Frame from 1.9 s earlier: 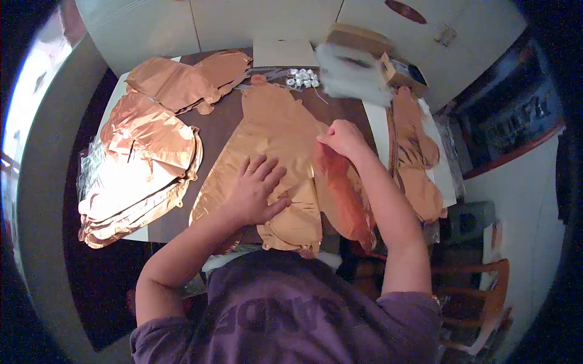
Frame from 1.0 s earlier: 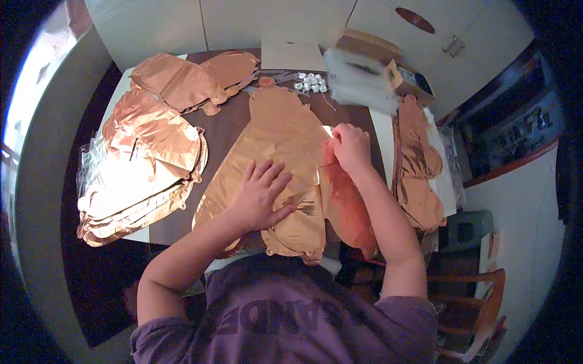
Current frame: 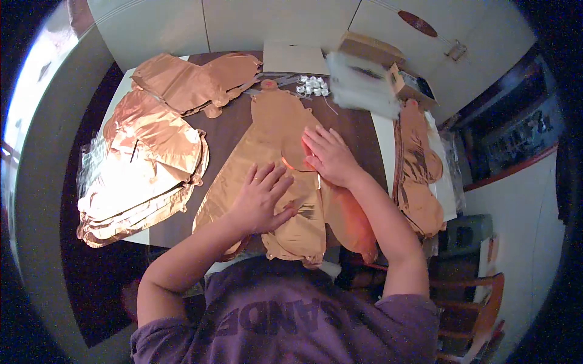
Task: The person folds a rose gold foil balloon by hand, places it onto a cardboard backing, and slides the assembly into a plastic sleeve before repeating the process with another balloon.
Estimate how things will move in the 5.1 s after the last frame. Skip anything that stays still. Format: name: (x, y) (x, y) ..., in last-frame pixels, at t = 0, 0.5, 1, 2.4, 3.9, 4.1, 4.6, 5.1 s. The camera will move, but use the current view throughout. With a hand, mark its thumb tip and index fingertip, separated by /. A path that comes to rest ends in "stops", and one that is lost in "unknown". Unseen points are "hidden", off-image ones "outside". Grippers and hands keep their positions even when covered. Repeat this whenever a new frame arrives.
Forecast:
rose gold foil balloon: (291, 171) (285, 174) (278, 176) (286, 183) stops
left hand: (293, 209)/(290, 178) (240, 192)/(241, 165) (235, 202)/(233, 173) (289, 200)/(292, 158) (270, 177)/(269, 145) (277, 173)/(273, 139) (281, 188)/(277, 153) (280, 187)/(278, 150)

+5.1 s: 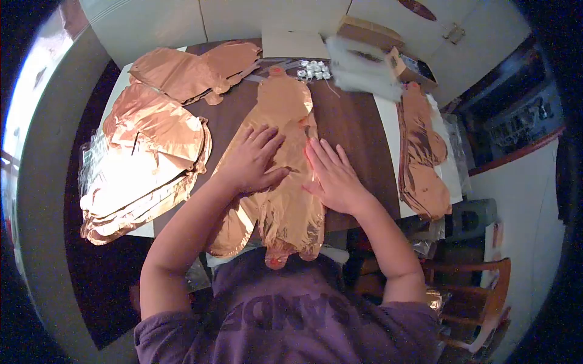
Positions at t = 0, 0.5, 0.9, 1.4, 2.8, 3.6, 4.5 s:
left hand: (285, 171)/(282, 133) (299, 160)/(306, 129) (312, 132)/(313, 121) (313, 129)/(313, 116) (292, 241)/(293, 228) (295, 187)/(276, 149) (283, 173)/(278, 147)
right hand: (305, 184)/(311, 146) (303, 193)/(307, 155) (302, 193)/(307, 154) (308, 218)/(311, 177) (305, 162)/(303, 140) (302, 142)/(303, 133) (270, 238)/(266, 211)

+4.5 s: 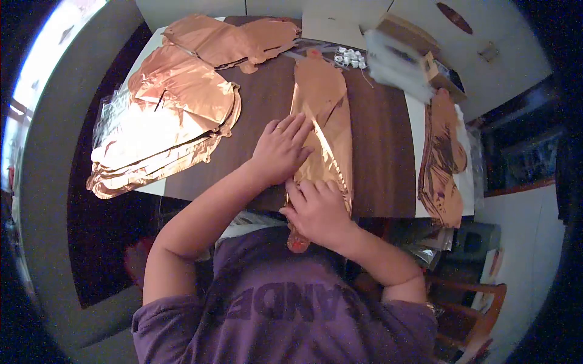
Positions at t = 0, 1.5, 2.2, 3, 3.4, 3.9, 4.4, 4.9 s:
cardboard backing card printed FALL: (333, 32) (333, 32) (333, 32) (333, 32) (331, 27) outside (332, 126) (318, 126)
left hand: (310, 150)/(309, 123) (321, 149)/(305, 111) (327, 158)/(309, 113) (328, 158)/(307, 116) (328, 158)/(308, 116) (328, 154)/(308, 111) (274, 130)/(269, 97) (291, 155)/(300, 129)
right hand: (287, 212)/(289, 183) (305, 209)/(303, 181) (342, 134)/(345, 117) (341, 46)/(344, 48) (338, 42)/(339, 42) (384, 4)/(388, 5) (353, 149)/(343, 148) (337, 225)/(338, 179)

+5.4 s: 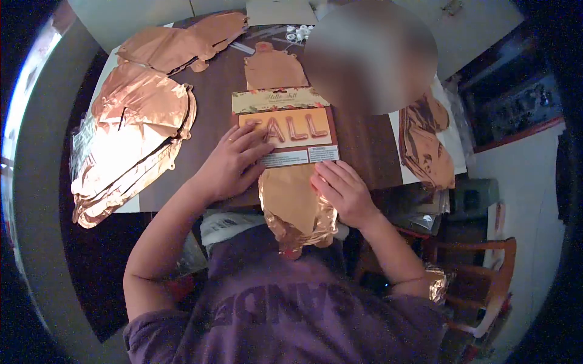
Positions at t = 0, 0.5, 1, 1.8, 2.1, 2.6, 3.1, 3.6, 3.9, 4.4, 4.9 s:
rose gold foil balloon: (291, 170) (292, 185) (292, 164) (279, 118) (280, 117) (282, 119) (277, 98) (277, 98) (275, 100) (275, 91) (277, 141)
cardboard backing card printed FALL: (285, 127) (283, 140) (280, 141) (278, 136) (280, 138) (305, 63) (283, 152) stops
left hand: (259, 167)/(271, 144) (257, 183)/(268, 163) (261, 190)/(259, 150) (293, 210)/(294, 157) (292, 209)/(295, 158) (291, 212)/(297, 159) (286, 202)/(291, 165) (278, 178)/(289, 144) (282, 185)/(289, 154) (281, 186)/(292, 153) (243, 138)/(245, 117)
right hand: (325, 195)/(316, 178) (322, 204)/(315, 190) (312, 182)/(315, 160) (318, 141)/(326, 105) (316, 106)/(320, 99) (357, 58)/(355, 56) (322, 127)/(324, 125) (297, 90)/(305, 96) (295, 95)/(307, 97) (296, 111)/(298, 100) (315, 144)/(299, 123)

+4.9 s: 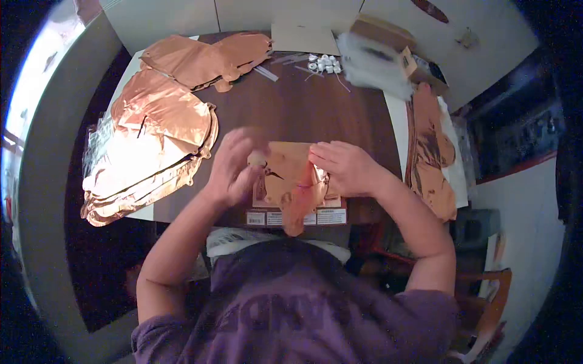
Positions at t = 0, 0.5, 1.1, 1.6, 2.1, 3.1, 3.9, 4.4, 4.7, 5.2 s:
rose gold foil balloon: (293, 173) (303, 196) (352, 168) (311, 174) (306, 169) (328, 199) (323, 199) (323, 191) (318, 181) (310, 178)
cardboard backing card printed FALL: (296, 186) (305, 207) (361, 170) (315, 184) (312, 179) (330, 208) (327, 207) (327, 200) (320, 190) (313, 188)
left hand: (264, 170)/(266, 149) (290, 222)/(294, 175) (299, 210)/(289, 163) (299, 211)/(303, 177) (293, 209)/(293, 170) (301, 236)/(307, 197) (315, 171)/(313, 164) (309, 157)/(299, 145) (313, 177)/(301, 154) (312, 191)/(301, 153)
right hand: (327, 177)/(314, 156) (314, 236)/(312, 208) (362, 192)/(358, 183) (331, 247)/(329, 247) (306, 207)/(324, 170) (365, 232)/(365, 224) (336, 226)/(334, 222) (331, 217)/(321, 220) (319, 208)/(319, 207) (321, 248)/(316, 252)

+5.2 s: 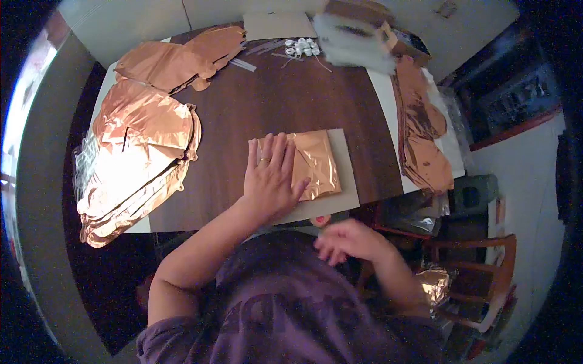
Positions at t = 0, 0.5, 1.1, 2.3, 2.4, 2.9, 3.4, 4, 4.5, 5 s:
cardboard backing card printed FALL: (305, 176) (300, 175) (300, 175) (303, 180) (304, 181) (320, 189) (337, 116) (288, 177) (291, 178) (298, 165)
left hand: (305, 178)/(288, 141) (294, 177)/(288, 142) (285, 179)/(272, 141) (269, 202)/(287, 170) (267, 201)/(289, 171) (266, 191)/(280, 162) (265, 190)/(278, 161) (273, 200)/(278, 166) (270, 211)/(274, 182) (272, 196)/(284, 167)
right hand: (321, 235)/(317, 240) (293, 163)/(299, 133) (295, 166)/(300, 130) (349, 205)/(340, 207) (348, 204)/(338, 204) (362, 207)/(353, 206) (364, 151)/(366, 152) (311, 149)/(308, 128) (312, 151)/(306, 131) (325, 59)/(324, 57)

